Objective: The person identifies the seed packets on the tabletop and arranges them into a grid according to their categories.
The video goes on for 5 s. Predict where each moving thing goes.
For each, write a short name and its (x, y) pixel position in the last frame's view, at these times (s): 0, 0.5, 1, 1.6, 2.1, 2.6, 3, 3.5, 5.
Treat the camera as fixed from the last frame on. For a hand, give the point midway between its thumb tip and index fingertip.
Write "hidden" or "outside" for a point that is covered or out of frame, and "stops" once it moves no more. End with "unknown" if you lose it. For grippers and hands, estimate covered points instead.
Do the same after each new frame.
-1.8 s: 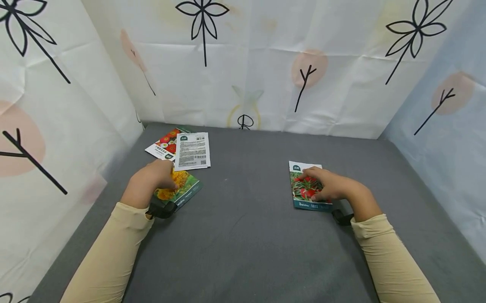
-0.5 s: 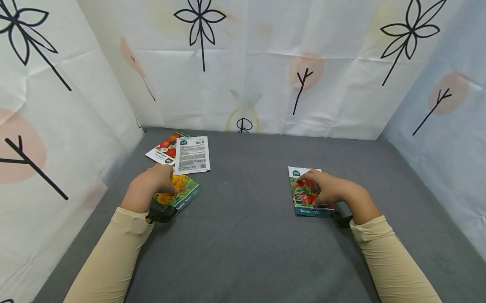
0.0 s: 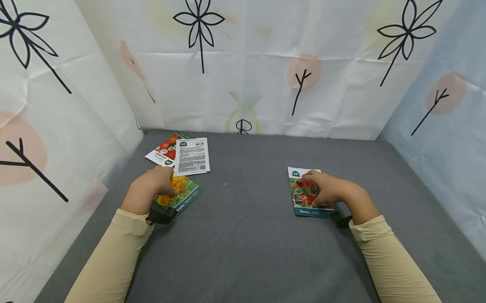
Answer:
yellow flower seed packet: (176, 191) (176, 192) (176, 191) (176, 190) (177, 191) (178, 191) (180, 191) (182, 192) (188, 194)
left hand: (172, 191) (172, 191) (172, 192) (173, 191) (175, 190) (176, 191) (178, 191) (181, 191) (190, 192)

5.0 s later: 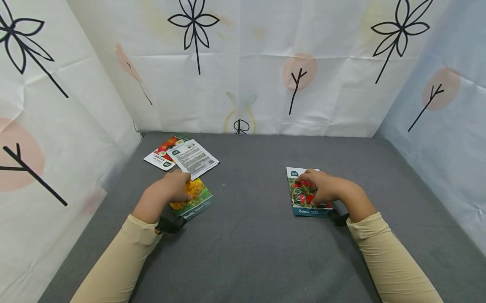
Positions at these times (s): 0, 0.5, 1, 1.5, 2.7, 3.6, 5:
yellow flower seed packet: (187, 194) (189, 195) (193, 198) (196, 199) (202, 199) (204, 198) hidden
white seed packet with printed text: (193, 158) (193, 158) (195, 159) (196, 161) (198, 162) (202, 163) hidden
left hand: (189, 193) (191, 194) (195, 194) (199, 194) (205, 196) (209, 196) unknown

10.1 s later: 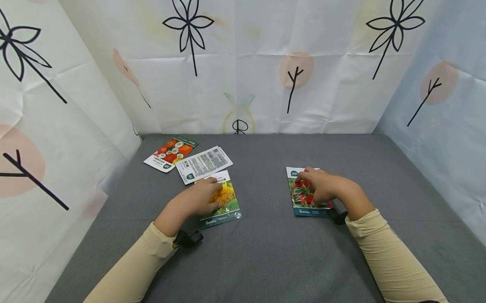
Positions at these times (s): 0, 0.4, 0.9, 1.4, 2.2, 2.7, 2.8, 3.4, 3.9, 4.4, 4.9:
yellow flower seed packet: hidden (216, 199) (217, 199) (219, 198) (226, 197) (231, 196) (232, 196) (239, 195) (245, 195) (250, 195) (256, 195)

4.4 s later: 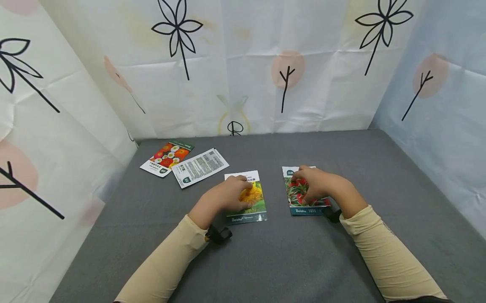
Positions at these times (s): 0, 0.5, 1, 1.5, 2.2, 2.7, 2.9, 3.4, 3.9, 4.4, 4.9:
yellow flower seed packet: (245, 196) (252, 196) (255, 197) stops
left hand: (251, 198) (258, 199) (262, 199) (264, 199) stops

